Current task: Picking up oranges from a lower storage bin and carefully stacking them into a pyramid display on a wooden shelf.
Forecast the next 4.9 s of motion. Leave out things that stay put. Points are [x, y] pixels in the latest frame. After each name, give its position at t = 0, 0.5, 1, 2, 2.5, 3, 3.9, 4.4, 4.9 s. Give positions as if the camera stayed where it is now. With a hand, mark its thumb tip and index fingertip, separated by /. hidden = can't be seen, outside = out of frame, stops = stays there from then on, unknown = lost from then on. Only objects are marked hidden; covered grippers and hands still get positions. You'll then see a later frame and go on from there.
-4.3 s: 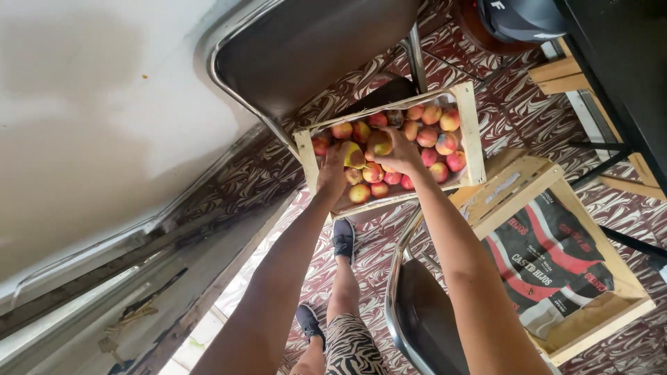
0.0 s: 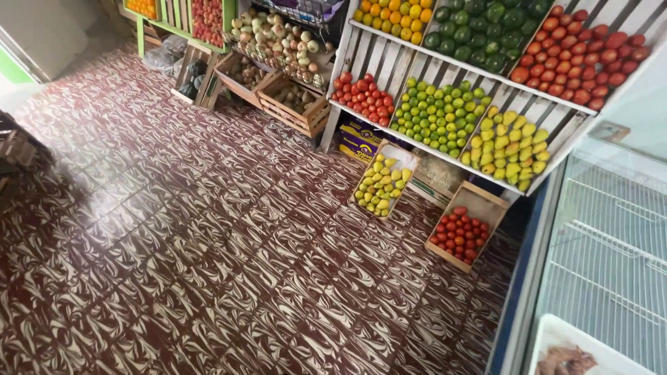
blemished yellow orange: hidden [408, 37] [408, 37] [408, 37] [408, 37] [408, 37] [408, 39] [409, 38] [403, 53]

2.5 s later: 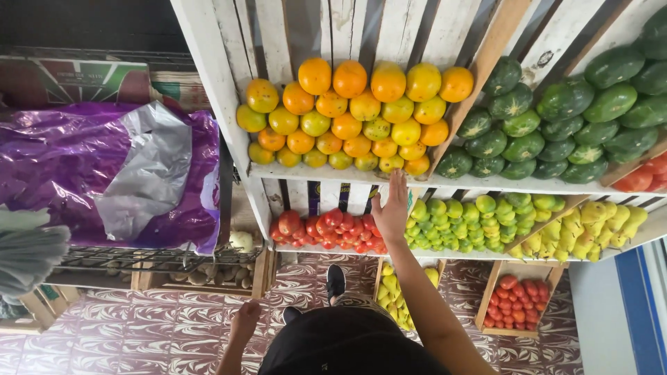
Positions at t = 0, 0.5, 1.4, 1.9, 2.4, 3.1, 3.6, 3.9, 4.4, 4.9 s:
blemished yellow orange: [391, 164] [391, 164] [390, 167] [398, 177] [396, 202] [372, 180] [371, 178] [370, 187] [451, 236] outside
small yellow-green orange: [366, 160] [366, 160] [366, 160] [366, 160] [366, 160] [366, 160] [364, 166] [362, 169] [450, 203] hidden
left hand: [261, 305]/[258, 302] [257, 313]/[257, 313] [265, 299]/[265, 297] [350, 185]/[371, 166] [355, 178]/[372, 163] [353, 192]/[361, 184] [400, 153]/[401, 159] [381, 147]/[388, 158] [355, 151]/[394, 168] [358, 158]/[401, 164]
right hand: [378, 193]/[393, 169] [380, 175]/[405, 162] [378, 173]/[401, 168] [387, 187]/[409, 170] [388, 210]/[410, 194] [358, 166]/[376, 157] [357, 159]/[371, 156] [362, 168]/[374, 160] [465, 208]/[443, 193] outside

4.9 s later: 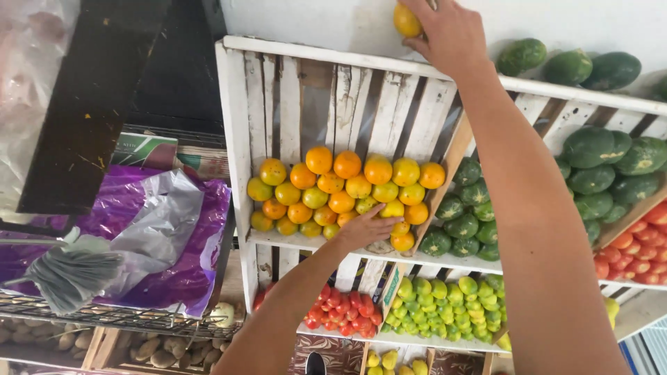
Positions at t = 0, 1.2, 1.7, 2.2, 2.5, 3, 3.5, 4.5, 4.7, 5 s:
blemished yellow orange: [407, 20] hidden hidden hidden hidden hidden hidden [441, 57] stops
golden orange: [378, 170] [378, 170] [381, 162] [398, 192] [366, 255] [363, 242] stops
yellow orange: [405, 172] [405, 172] [410, 167] [427, 187] [391, 258] [386, 246] stops
large orange-yellow orange: [431, 175] [431, 175] [431, 175] [431, 175] [431, 175] [431, 175] [431, 175] [434, 177] [430, 168] [381, 173]
left hand: [353, 227]/[391, 234] [368, 218]/[378, 221] [357, 222]/[387, 233] [376, 224]/[390, 228] [388, 229]/[385, 234] [380, 233]/[387, 236] [364, 246]/[375, 240] [363, 183]/[340, 155] [362, 180]/[338, 156] [358, 185]/[346, 154]
right hand: [402, 43]/outside [380, 185]/[400, 173] [366, 170]/[395, 150] [376, 206]/[407, 183] [351, 258]/[378, 245] [353, 255]/[387, 247] [360, 259]/[367, 261] [438, 197]/[427, 170] [420, 185]/[424, 154] [381, 183]/[382, 161]

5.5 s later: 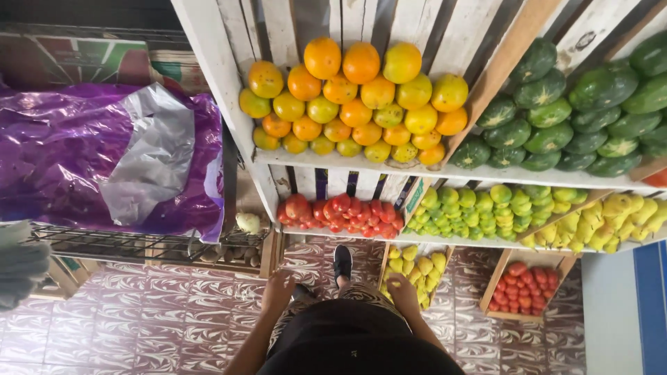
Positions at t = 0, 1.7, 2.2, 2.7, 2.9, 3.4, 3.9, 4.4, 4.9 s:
large speckled yellow orange: [266, 79] [466, 48] [448, 52] [448, 52] [448, 52] [448, 52] [451, 53] [428, 9] [334, 16]
greenish-yellow orange: [255, 103] [255, 103] [251, 83] [348, 13] [342, 17] stops
yellowish orange: [449, 93] [449, 93] [449, 93] [449, 93] [449, 93] [449, 93] [449, 93] [449, 82] [386, 22]
left hand: [294, 277]/[293, 273] [457, 64]/[477, 38] [268, 101]/[266, 77] [355, 35]/outside [347, 52]/[314, 9] [331, 207]/[332, 196] [438, 85]/[465, 56] [424, 37]/outside [353, 32]/outside

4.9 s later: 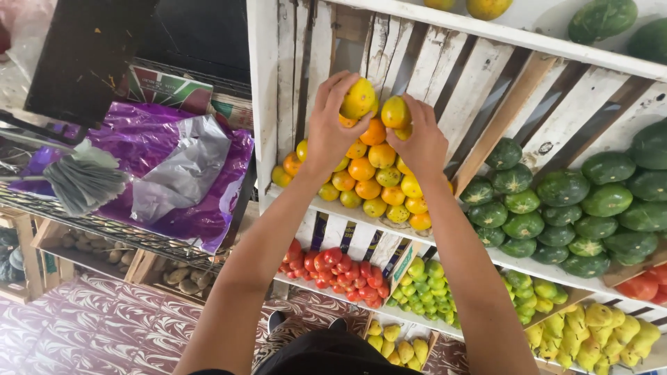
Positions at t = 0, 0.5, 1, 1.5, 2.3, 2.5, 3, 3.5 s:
large speckled yellow orange: [357, 98] [396, 80] [386, 80] [386, 80] [386, 80] [386, 80] [386, 80] hidden
bright ripe orange: [443, 192] [443, 192] [438, 193] [437, 192] [438, 189] [444, 197] [417, 287] [301, 320]
left hand: [369, 111]/[358, 76] [390, 103]/[396, 62] [287, 281]/[289, 271] [244, 333]/[247, 331] [399, 223]/[415, 216] [417, 185]/[432, 176] [399, 197]/[412, 195] [317, 298]/[323, 301]
right hand: [388, 128]/[403, 96] [435, 206]/[442, 194] [400, 317]/[401, 308] [435, 206]/[441, 183] [434, 203]/[438, 179] [437, 208]/[445, 185] [440, 268]/[423, 266] [364, 315]/[359, 306]

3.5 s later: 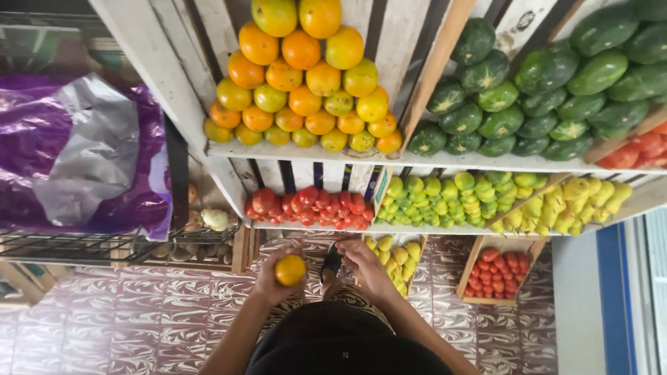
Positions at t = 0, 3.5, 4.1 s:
bright ripe orange: [290, 270] outside outside
right hand: [346, 255]/[340, 247] outside outside

